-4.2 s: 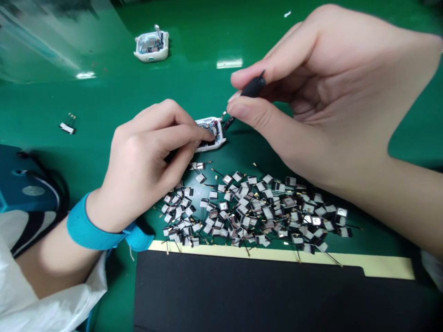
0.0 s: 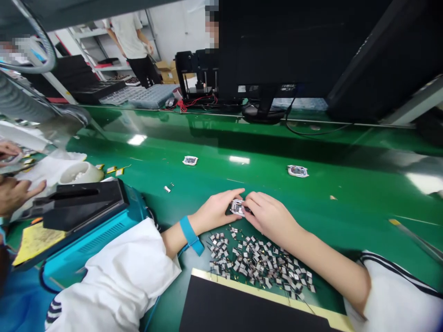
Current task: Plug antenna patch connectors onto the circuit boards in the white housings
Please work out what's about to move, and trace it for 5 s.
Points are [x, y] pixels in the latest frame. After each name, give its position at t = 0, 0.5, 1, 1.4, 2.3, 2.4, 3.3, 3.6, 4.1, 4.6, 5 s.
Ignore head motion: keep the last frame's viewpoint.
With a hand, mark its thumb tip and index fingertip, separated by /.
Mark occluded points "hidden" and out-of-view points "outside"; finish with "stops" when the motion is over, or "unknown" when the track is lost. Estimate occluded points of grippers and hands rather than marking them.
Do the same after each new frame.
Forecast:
left hand: [242, 217]/[247, 192] [242, 217]/[243, 188] [241, 216]/[242, 189] [242, 214]/[239, 188] [242, 214]/[237, 190] [242, 213]/[237, 189] [241, 214]/[237, 190] [242, 214]/[237, 189] [242, 214]/[236, 193] [241, 214]/[236, 189] [241, 212]/[236, 188]
right hand: [244, 208]/[247, 208] [240, 202]/[244, 205] [244, 201]/[239, 201] [239, 199]/[239, 200] [238, 201]/[239, 201] [238, 199]/[239, 202] [240, 200]/[236, 199] [234, 198]/[238, 198] [234, 198]/[232, 197] [241, 203]/[237, 200] [245, 200]/[236, 199]

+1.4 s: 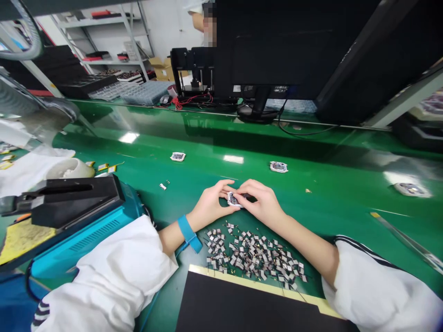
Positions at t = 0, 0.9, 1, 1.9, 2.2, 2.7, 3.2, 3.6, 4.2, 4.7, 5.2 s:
white housing with circuit board: [234, 199] [233, 199] [232, 199] [232, 200] [231, 199] [231, 200] [233, 200] [234, 199] [234, 197] [212, 157] [208, 156]
white housing with circuit board: [278, 167] [278, 167] [278, 167] [278, 167] [278, 167] [278, 167] [278, 167] [278, 167] [278, 167] [244, 160] [239, 163]
left hand: [238, 209]/[235, 184] [238, 210]/[234, 186] [238, 209]/[233, 186] [237, 210]/[233, 186] [238, 210]/[233, 186] [238, 209]/[232, 189] [237, 209]/[232, 185] [237, 207]/[232, 185] [237, 205]/[234, 185] [213, 164]/[211, 147] [207, 162]/[206, 146]
right hand: [235, 195]/[235, 196] [234, 197]/[235, 197] [234, 195]/[236, 198] [236, 196]/[232, 195] [230, 194]/[234, 194] [230, 195]/[228, 193] [237, 199]/[233, 196] [241, 196]/[232, 195] [242, 191]/[234, 191] [240, 167]/[244, 157] [235, 171]/[238, 160]

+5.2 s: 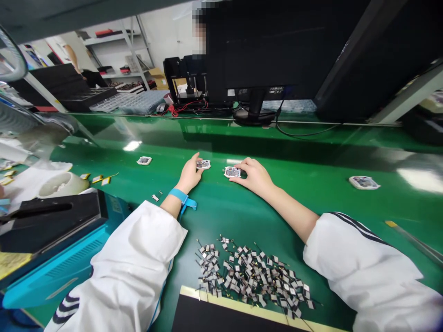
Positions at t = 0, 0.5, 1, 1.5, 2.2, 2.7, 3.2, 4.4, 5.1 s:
white housing with circuit board: [203, 164] [204, 166] [198, 163] [196, 163] [194, 161] [193, 159] [184, 161] [215, 161] [217, 163]
white housing with circuit board: [233, 172] [230, 169] [236, 171] [237, 171] [229, 175] [229, 175] [229, 175] [280, 175] [271, 174]
white housing with board and yellow part: [364, 183] [364, 183] [364, 183] [364, 183] hidden hidden [334, 188] [441, 180] [441, 180]
small black pressing tool: [243, 173] [240, 171] [247, 173] [249, 174] hidden hidden hidden [291, 177] [282, 177]
left hand: [202, 170]/[201, 154] [206, 171]/[205, 152] [194, 169]/[197, 153] [190, 172]/[194, 152] [198, 169]/[196, 157] [189, 166]/[183, 157] [202, 180]/[198, 166] [218, 170]/[219, 151] [216, 168]/[219, 147]

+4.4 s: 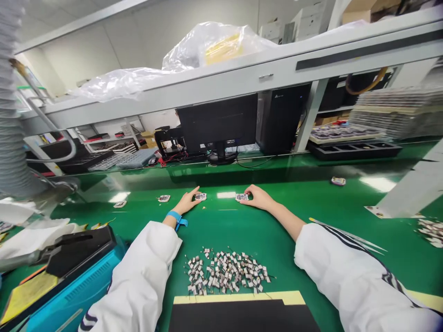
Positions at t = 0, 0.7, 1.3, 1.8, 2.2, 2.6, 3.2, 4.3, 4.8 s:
white housing with circuit board: [200, 196] [198, 194] [196, 195] [195, 197] [194, 197] [196, 198] [188, 197] stops
white housing with circuit board: [242, 196] [233, 194] [216, 193] [217, 195] [231, 197] stops
small black pressing tool: [250, 196] [244, 197] [227, 194] [228, 197] [246, 198] [245, 199] hidden hidden hidden
left hand: [200, 201]/[200, 187] [198, 199]/[198, 184] [198, 200]/[196, 182] [197, 201]/[196, 186] [199, 202]/[197, 187] [202, 203]/[198, 187] [189, 189]/[185, 183] [189, 207]/[189, 206] [187, 208]/[188, 204]
right hand: [240, 201]/[245, 195] [234, 202]/[236, 195] [218, 199]/[220, 192] [220, 201]/[222, 195] [236, 201]/[238, 197] [235, 202]/[237, 197] [247, 188]/[247, 183] [269, 199]/[285, 201] [362, 229]/[361, 222]

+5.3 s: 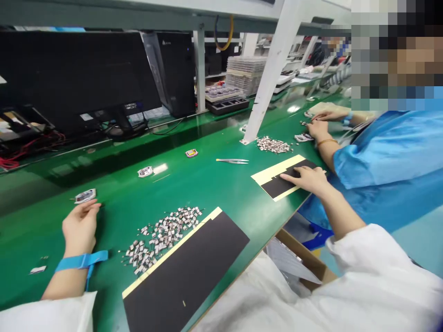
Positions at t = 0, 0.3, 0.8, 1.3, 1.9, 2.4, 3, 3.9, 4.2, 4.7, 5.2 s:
small black pressing tool: hidden hidden hidden hidden hidden hidden hidden hidden hidden [133, 241] [132, 223]
pile of antenna patches: [163, 236] [163, 236] [163, 236] [173, 233] [172, 224] [177, 217] [177, 217] [177, 217] [177, 217] [177, 217] [167, 221]
black adhesive sheet with thin yellow edge: [183, 272] [183, 272] [209, 265] [206, 269] [206, 269] [206, 269] [213, 273] [157, 331] outside hidden hidden
yellow sheet with black adhesive strips: [287, 177] [281, 188] [275, 193] [275, 193] [275, 193] [275, 193] [296, 193] [218, 282] [202, 276] [191, 276] [191, 276]
left hand: [101, 204]/[99, 201] [99, 206]/[97, 197] [187, 305]/[202, 274] [166, 270]/[152, 227] [176, 240]/[165, 208] [147, 227]/[144, 201] outside/[204, 288] outside/[158, 323] outside/[205, 314] [140, 245]/[151, 257] [144, 218]/[150, 212]
right hand: [282, 175]/[297, 171] [279, 192]/[291, 178] [212, 229]/[194, 200] [200, 241]/[177, 206] [184, 242]/[163, 210] [216, 207]/[214, 199] [293, 214]/[278, 200] [265, 273]/[237, 237] [245, 263]/[223, 239] [180, 244]/[152, 217] [179, 242]/[148, 234]

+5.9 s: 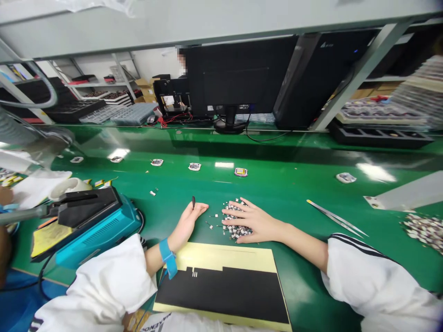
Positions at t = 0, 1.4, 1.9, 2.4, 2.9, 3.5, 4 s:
small black pressing tool: [193, 203] [187, 200] [182, 192] [170, 195] [142, 197] [138, 208] [147, 212]
pile of antenna patches: [237, 221] [420, 290] [420, 290] hidden hidden hidden hidden
left hand: [202, 204]/[206, 206] [192, 201]/[197, 205] [186, 196]/[193, 201] [180, 198]/[169, 199] [159, 201]/[160, 196] [150, 207]/[145, 213] [154, 209]/[150, 217]
right hand: [239, 244]/[224, 223] [222, 234]/[208, 226] [338, 272]/[320, 247] [319, 247]/[299, 228] [177, 213]/[170, 190] [177, 211]/[167, 198] [179, 203]/[172, 193]

